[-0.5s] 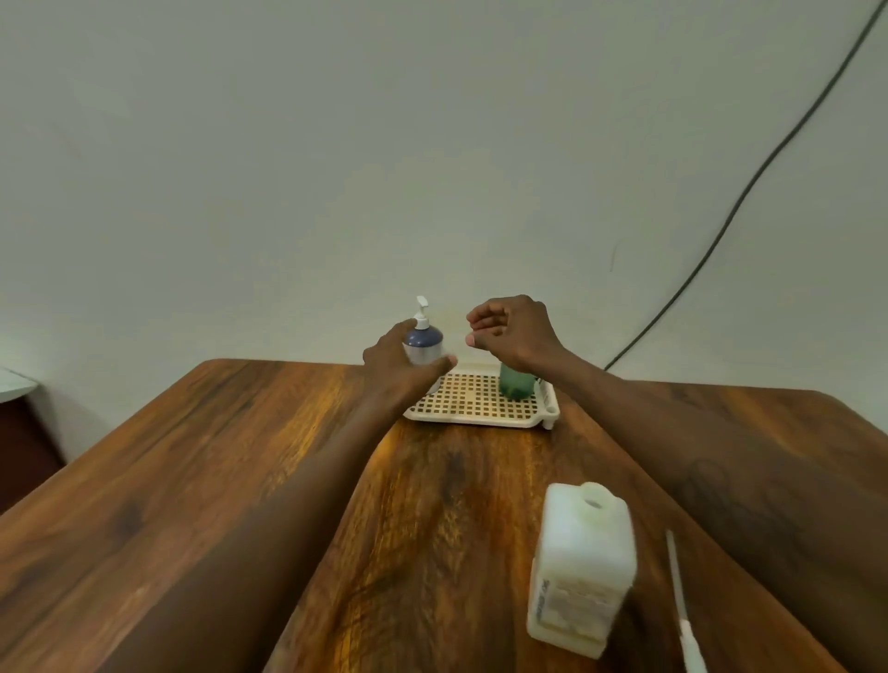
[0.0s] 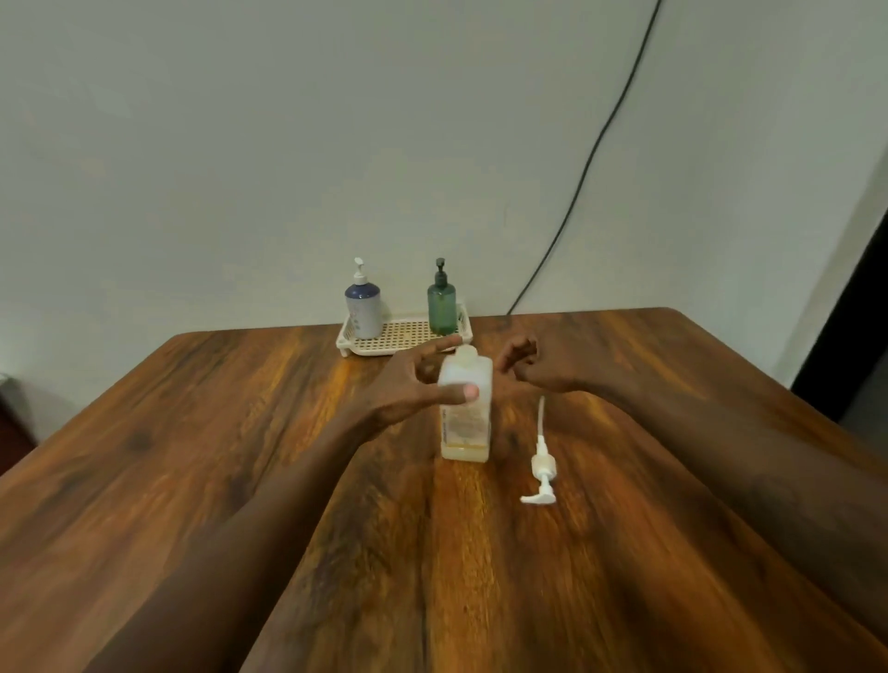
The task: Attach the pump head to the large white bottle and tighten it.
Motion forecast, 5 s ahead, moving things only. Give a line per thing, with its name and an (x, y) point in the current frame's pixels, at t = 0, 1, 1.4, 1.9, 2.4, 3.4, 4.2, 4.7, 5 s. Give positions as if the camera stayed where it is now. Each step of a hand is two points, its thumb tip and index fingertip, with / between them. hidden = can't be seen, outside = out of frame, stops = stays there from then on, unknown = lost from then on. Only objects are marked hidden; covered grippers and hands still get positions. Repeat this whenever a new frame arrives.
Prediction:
large white bottle: (466, 405) (446, 400) (436, 407) (433, 403) (456, 373) (458, 369) (455, 370) (448, 364) (457, 372)
white pump head with tube: (542, 468) (519, 268) (501, 218) (498, 224) (459, 273) (459, 272) (455, 271) (453, 262) (468, 270)
left hand: (476, 393)/(466, 345) (466, 405)/(436, 346) (460, 410)/(430, 351) (453, 407)/(422, 349) (477, 370)/(448, 306) (482, 352)/(450, 296) (471, 351)/(451, 300) (469, 346)/(443, 295) (477, 351)/(450, 304)
right hand: (523, 375)/(508, 377) (516, 287)/(516, 253) (500, 237)/(496, 204) (496, 239)/(491, 211) (460, 296)/(448, 270) (454, 305)/(460, 273) (446, 303)/(458, 275) (463, 249)/(448, 257) (459, 270)/(449, 278)

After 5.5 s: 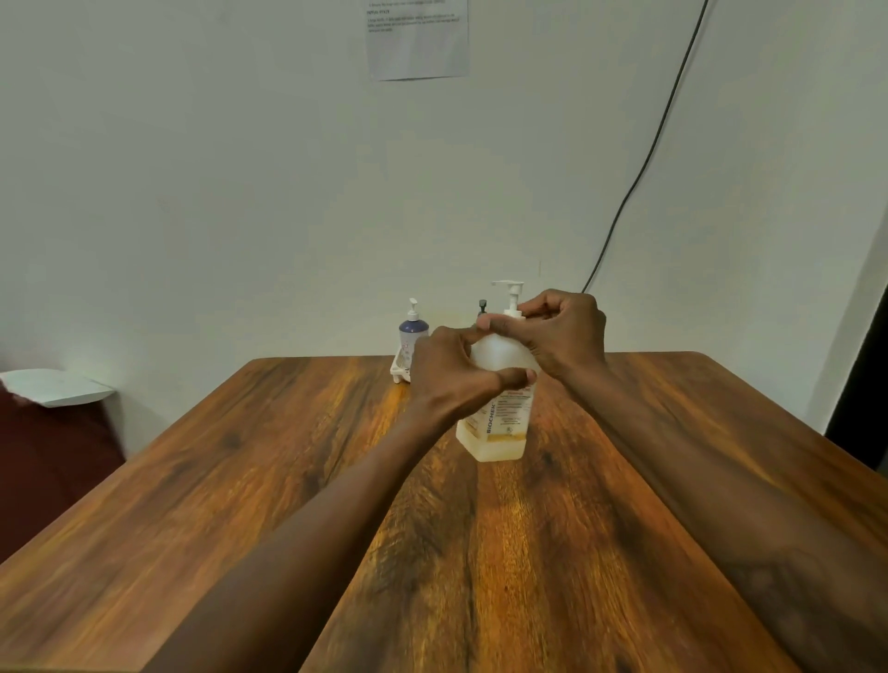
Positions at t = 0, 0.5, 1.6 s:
large white bottle: (499, 397) (501, 385) (555, 323)
white pump head with tube: (512, 307) (505, 299) (562, 270)
left hand: (527, 364)/(495, 343) (523, 359)/(499, 321) (576, 312)/(555, 288)
right hand: (484, 314)/(517, 316) (509, 309)/(499, 300) (551, 284)/(560, 270)

